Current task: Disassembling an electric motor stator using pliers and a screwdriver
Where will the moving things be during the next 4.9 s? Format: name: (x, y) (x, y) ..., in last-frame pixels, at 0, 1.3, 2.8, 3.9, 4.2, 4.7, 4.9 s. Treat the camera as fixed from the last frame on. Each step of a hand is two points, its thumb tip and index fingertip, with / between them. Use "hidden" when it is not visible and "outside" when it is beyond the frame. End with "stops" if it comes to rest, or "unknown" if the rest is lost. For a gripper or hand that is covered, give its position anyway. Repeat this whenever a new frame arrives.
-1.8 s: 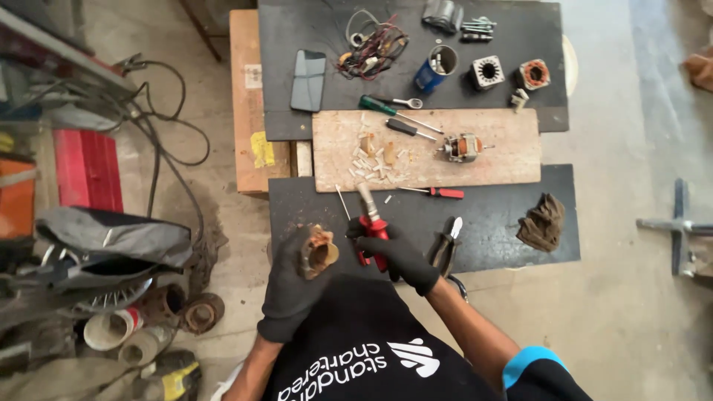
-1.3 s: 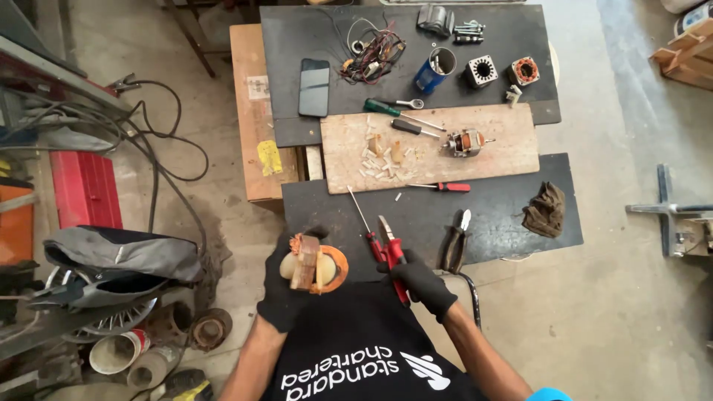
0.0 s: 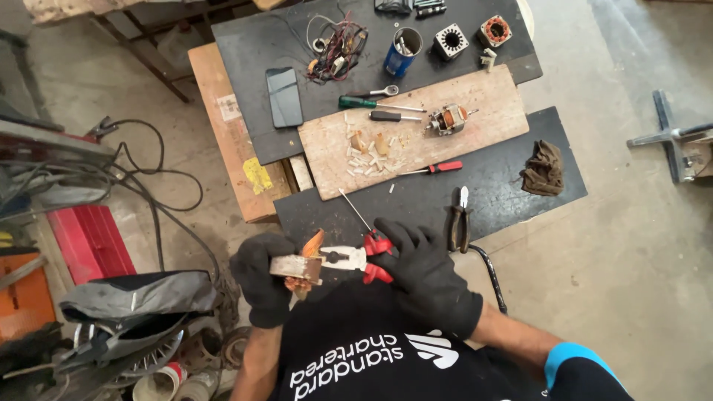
metal stator core: (295, 267) (288, 248) (271, 248) (284, 207) (290, 203) (299, 232) (293, 237)
red-handled combination pliers: (369, 257) (351, 256) (402, 221) (344, 259) (351, 258) stops
copper wire coil: (310, 250) (303, 230) (287, 232) (290, 191) (296, 195) (272, 207) (265, 208)
yellowish insulation paper piece: hidden (311, 235) (396, 188) stops
yellowish insulation paper piece: hidden (303, 265) (283, 262) hidden hidden hidden hidden
left hand: (267, 246)/(291, 245) (267, 229)/(292, 241) (231, 240)/(249, 250) (272, 218)/(264, 205) (254, 221)/(265, 200) (292, 249)/(284, 219) (299, 251)/(287, 223)
right hand: (391, 278)/(366, 254) (343, 286)/(354, 274) (401, 244)/(394, 220) (360, 298)/(346, 285) (376, 303)/(361, 287) (390, 297)/(338, 281) (390, 293)/(342, 282)

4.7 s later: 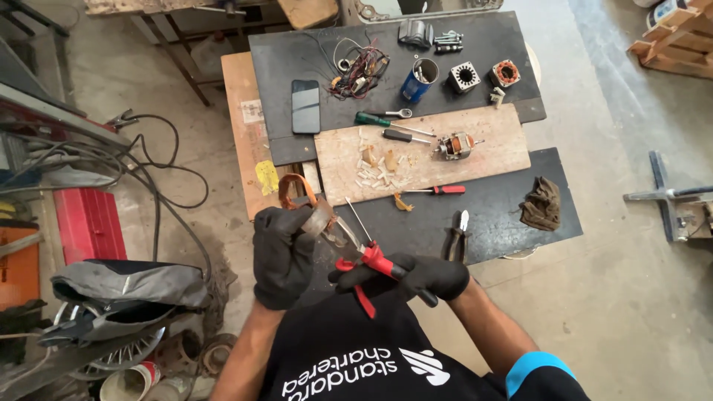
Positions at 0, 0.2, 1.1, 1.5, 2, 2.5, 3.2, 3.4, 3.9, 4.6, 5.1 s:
metal stator core: (316, 219) (311, 223) (287, 226) (305, 254) (325, 231) (349, 214) (358, 220) (353, 230) (341, 245) (344, 240) (336, 239)
red-handled combination pliers: (363, 257) (360, 254) (379, 264) (365, 271) (365, 252) (378, 238) (394, 236) (397, 242) (390, 240) (416, 250) (408, 276)
copper wire coil: (295, 193) (289, 192) (302, 215) (329, 243) (346, 224) (370, 209) (377, 210) (365, 237) (363, 236) (401, 232) (385, 269)
left hand: (308, 234)/(304, 206) (315, 236)/(306, 209) (248, 220)/(275, 216) (271, 227)/(295, 228) (279, 210)/(299, 198) (368, 230)/(336, 199) (379, 234)/(344, 213) (369, 232)/(353, 203) (352, 257)/(331, 214) (367, 240)/(344, 232) (397, 275)/(393, 250)
right hand: (394, 291)/(346, 272) (395, 288)/(349, 275) (393, 302)/(365, 267) (375, 302)/(354, 281) (366, 278)/(359, 259) (367, 263)/(368, 251) (398, 266)/(390, 259) (410, 266)/(412, 267) (401, 263)/(401, 267) (418, 273)/(412, 244) (419, 290)/(396, 266)

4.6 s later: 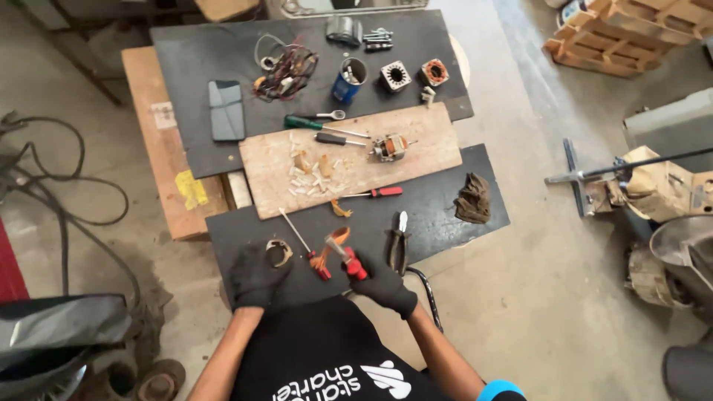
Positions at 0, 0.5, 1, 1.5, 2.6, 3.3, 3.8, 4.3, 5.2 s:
metal stator core: (277, 253) (269, 253) (269, 253) (269, 253) (269, 253) (269, 240) (264, 232) (281, 261) (385, 286)
red-handled combination pliers: (350, 261) (340, 291) (340, 310) (360, 318) (404, 334) (442, 225) (441, 223) (440, 222) (447, 226)
copper wire coil: (333, 243) (315, 288) (150, 375) hidden hidden hidden hidden hidden hidden
black-handled diagonal cutters: (399, 235) (399, 235) (399, 235) (399, 235) (399, 235) (399, 235) (399, 235) (399, 235) (411, 255)
left hand: (299, 254)/(275, 246) (325, 294)/(322, 266) (156, 375)/(147, 366) outside (221, 363)/(209, 354) (272, 229)/(274, 243) (263, 217)/(270, 239) (294, 265)/(279, 262) (389, 284)/(383, 272)
right hand: (352, 285)/(345, 254) (352, 305)/(329, 281) (352, 315)/(338, 300) unknown

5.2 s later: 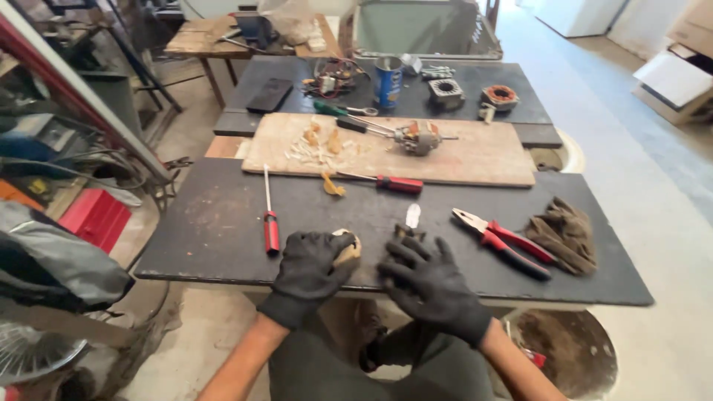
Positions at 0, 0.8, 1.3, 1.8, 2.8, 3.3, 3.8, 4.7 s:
metal stator core: (343, 247) (336, 240) (344, 254) (350, 252) (354, 259) (353, 254) stops
long red-handled flathead screwdriver: (270, 215) (389, 303) (431, 349) (449, 316) (455, 328) (445, 323) (422, 323) (440, 344)
yellowish insulation paper piece: hidden (338, 247) (345, 263) (343, 246) (354, 268) (350, 266) (352, 263) (347, 260)
left hand: (358, 261)/(354, 239) (385, 315)/(381, 286) (346, 278)/(333, 239) (341, 255)/(337, 259) (345, 273)/(352, 261) (334, 269)/(346, 247) (337, 265)/(347, 247) (342, 273)/(351, 228)
right hand: (388, 286)/(377, 269) (403, 330)/(423, 293) (427, 353)/(427, 327) (451, 327)/(442, 295) (461, 342)/(447, 315) (449, 333)/(435, 308) (438, 354)/(421, 317) (440, 362)/(432, 329)

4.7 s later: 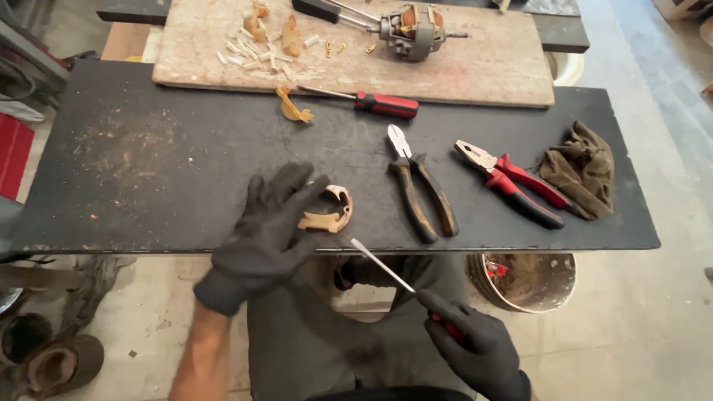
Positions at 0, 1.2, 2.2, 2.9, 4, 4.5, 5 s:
long red-handled flathead screwdriver: (430, 306) (447, 312) (414, 295) (422, 303) (413, 301) (421, 305) (429, 309)
yellowish insulation paper piece: (293, 108) (293, 108) (293, 108) (293, 108) (314, 124) (278, 11) (284, 36)
yellowish insulation paper piece: (320, 221) (356, 215) (354, 211) (348, 190) (302, 113) outside (265, 25)
left hand: (315, 239)/(325, 180) (352, 253)/(334, 229) (348, 245)/(341, 226) (342, 198)/(329, 218) (305, 129)/(307, 91) (276, 10)/outside (335, 189)/(331, 136)
right hand: (430, 326)/(423, 292) (447, 329)/(440, 298) (410, 309)/(407, 282) (415, 316)/(414, 283) (408, 314)/(407, 287) unknown

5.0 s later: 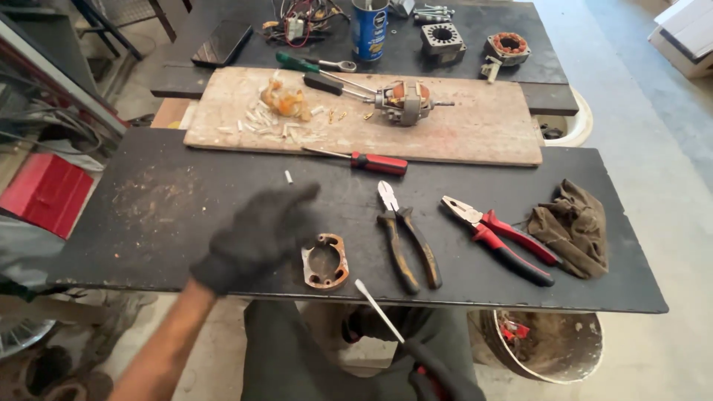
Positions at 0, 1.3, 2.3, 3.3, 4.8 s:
long red-handled flathead screwdriver: (416, 359) (431, 323) (416, 307) (433, 302) (446, 277)
left hand: (317, 234)/(317, 186) (343, 294)/(310, 233) (342, 291)/(306, 232) (339, 296)/(308, 233) (340, 300)/(309, 231)
right hand: (418, 375)/(415, 343) (431, 342)/(426, 310) (414, 324)/(407, 292) (435, 321)/(420, 272) (453, 273)/(437, 256)

